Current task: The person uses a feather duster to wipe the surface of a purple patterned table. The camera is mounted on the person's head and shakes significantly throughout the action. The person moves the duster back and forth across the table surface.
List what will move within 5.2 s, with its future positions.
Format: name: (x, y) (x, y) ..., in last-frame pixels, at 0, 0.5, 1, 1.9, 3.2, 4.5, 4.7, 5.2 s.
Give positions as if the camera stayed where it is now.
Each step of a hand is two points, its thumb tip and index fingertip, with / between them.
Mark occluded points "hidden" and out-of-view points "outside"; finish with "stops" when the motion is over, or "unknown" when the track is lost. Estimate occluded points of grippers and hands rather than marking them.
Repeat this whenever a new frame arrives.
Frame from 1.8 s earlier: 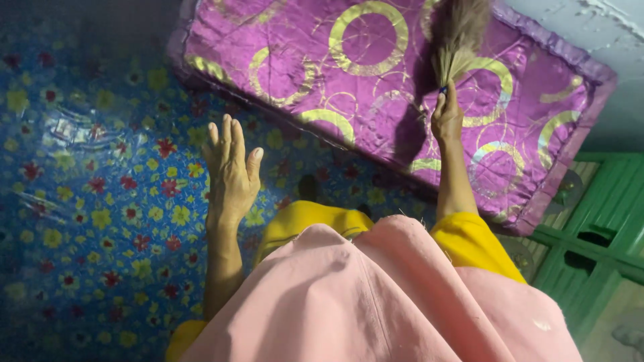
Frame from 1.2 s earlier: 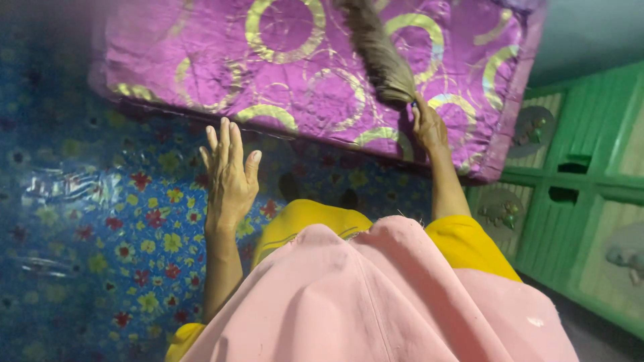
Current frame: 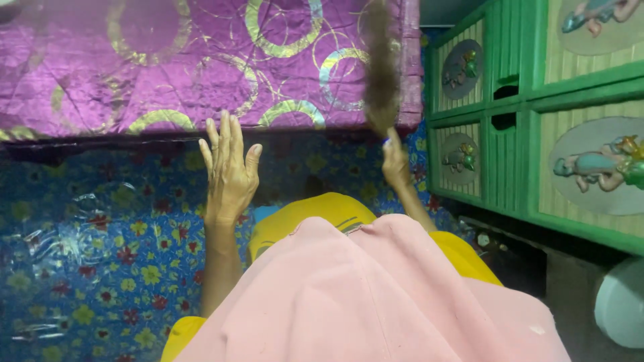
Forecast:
brown feather duster: (381, 78) (365, 94) (294, 113) (239, 78) (90, 98) outside (264, 21) (336, 31)
left hand: (260, 147)/(235, 116) (272, 149)/(247, 118) (248, 155)/(220, 130) (177, 159)/(145, 137) (102, 190)/(61, 178) (141, 163)/(110, 142) (160, 155)/(129, 134) (205, 147)/(178, 121)
right hand: (389, 144)/(393, 128) (392, 159)/(394, 142) (350, 166)/(343, 149) (297, 128)/(291, 112) (181, 125)/(167, 113) (317, 30)/(313, 15) (327, 62)/(321, 46) (377, 82)/(377, 64)

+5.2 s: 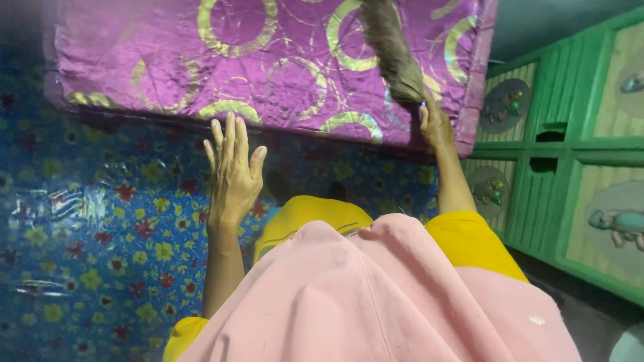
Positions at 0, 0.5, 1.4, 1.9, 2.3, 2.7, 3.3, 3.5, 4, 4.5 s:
brown feather duster: (392, 52) (451, 81) (451, 121) (326, 131) (306, 115) (287, 85) (242, 57) (211, 68) (220, 96) (229, 61)
left hand: (263, 150)/(240, 120) (321, 157)/(303, 126) (343, 169)/(324, 139) (296, 169)/(275, 140) (258, 165)/(231, 136) (227, 171)/(197, 143) (194, 191)/(161, 167) (193, 193)/(159, 171) (213, 185)/(183, 162) (226, 188)/(200, 165)
right hand: (425, 107)/(428, 90) (451, 138)/(458, 124) (442, 186)/(449, 172) (377, 185)/(374, 168) (359, 164)/(355, 147) (339, 140)/(333, 124) (291, 103)/(282, 87) (270, 112)/(253, 100) (294, 117)/(281, 105) (285, 88)/(272, 81)

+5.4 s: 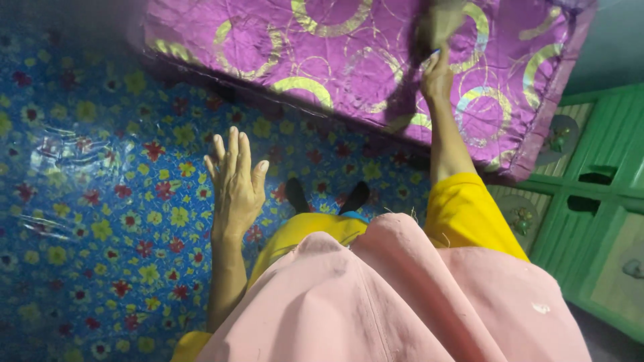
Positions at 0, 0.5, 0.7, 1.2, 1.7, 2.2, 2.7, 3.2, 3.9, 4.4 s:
brown feather duster: (443, 20) (522, 62) (438, 58) (482, 78) (484, 101) (495, 141) (387, 152) (375, 111) (418, 36) (374, 3)
left hand: (264, 165)/(243, 136) (302, 154)/(282, 122) (320, 157)/(304, 123) (361, 167)/(347, 133) (389, 172)/(376, 137) (412, 177)/(403, 142) (410, 176)/(400, 140) (367, 162)/(352, 128) (308, 137)/(288, 104) (261, 133)/(237, 103)
right hand: (432, 57)/(436, 42) (478, 97)/(490, 88) (464, 118)/(469, 101) (497, 133)/(504, 117) (486, 163)/(496, 148) (476, 205)/(487, 193) (429, 207)/(429, 190) (424, 164)/(423, 147) (404, 103)/(408, 84) (377, 66)/(378, 43)

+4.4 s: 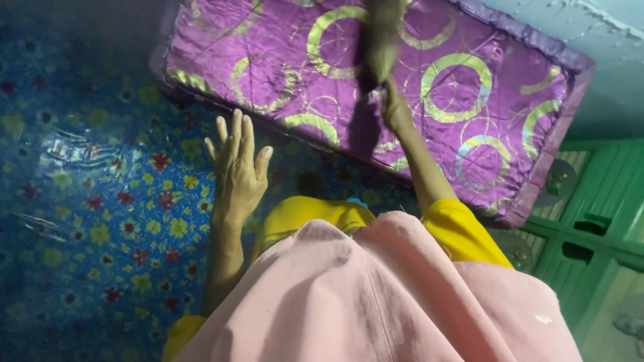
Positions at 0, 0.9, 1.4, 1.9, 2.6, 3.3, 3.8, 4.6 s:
brown feather duster: (382, 38) (252, 53) (312, 67) (465, 55) (436, 94) (546, 163) (553, 197) (379, 172)
left hand: (269, 149)/(249, 119) (241, 153)/(213, 129) (256, 146)/(231, 119) (297, 148)/(278, 118) (357, 159)/(344, 126) (414, 189)/(405, 155) (426, 194)/(419, 161) (378, 181)/(363, 150)
right hand: (382, 96)/(384, 75) (288, 125)/(281, 92) (341, 137)/(337, 119) (441, 112)/(449, 94) (454, 160)/(460, 146) (499, 208)/(512, 198) (496, 238)/(507, 231) (430, 215)/(427, 198)

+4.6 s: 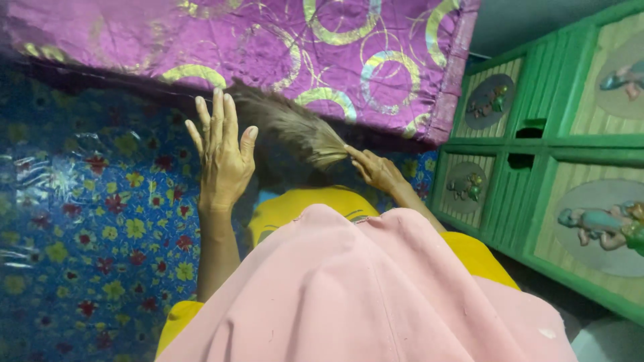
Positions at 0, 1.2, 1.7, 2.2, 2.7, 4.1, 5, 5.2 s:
brown feather duster: (292, 126) (231, 39) (184, 54) (134, 95) outside (421, 42) (456, 102) (432, 113)
left hand: (254, 129)/(230, 97) (158, 105)/(123, 75) (128, 107)/(86, 81) (116, 109)/(72, 85) (127, 103)/(89, 76) (270, 110)/(249, 77) (340, 132)/(325, 98) (341, 133)/(326, 99)
right hand: (355, 161)/(348, 143) (289, 105)/(281, 85) (264, 97)/(252, 83) (221, 106)/(197, 85) (335, 17)/outside (423, 105)/(430, 89) (434, 171)/(442, 156) (428, 177)/(434, 162)

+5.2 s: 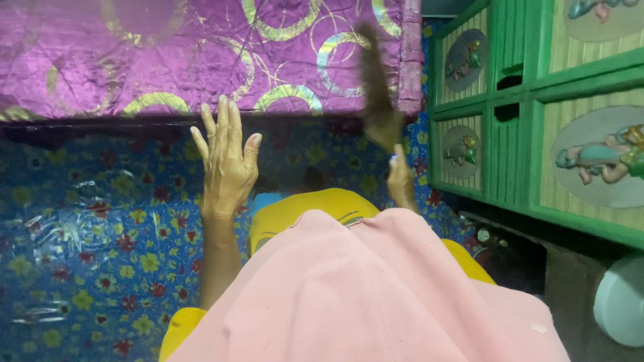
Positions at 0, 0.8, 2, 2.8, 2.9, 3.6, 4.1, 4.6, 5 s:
brown feather duster: (377, 90) (322, 53) (190, 25) (84, 85) (74, 42) outside outside outside outside
left hand: (258, 135)/(234, 103) (207, 144)/(179, 116) (96, 132)/(55, 108) (57, 141)/(14, 126) (56, 143)/(11, 130) (56, 138)/(13, 123) (89, 119)/(49, 97) (136, 106)/(101, 81) (174, 110)/(143, 84)
right hand: (389, 157)/(392, 141) (337, 129)/(336, 109) (256, 87)/(244, 68) (181, 94)/(164, 82) (161, 85)/(141, 69) (257, 2)/outside (277, 20)/outside (328, 48)/(323, 28) (374, 52)/(377, 32)

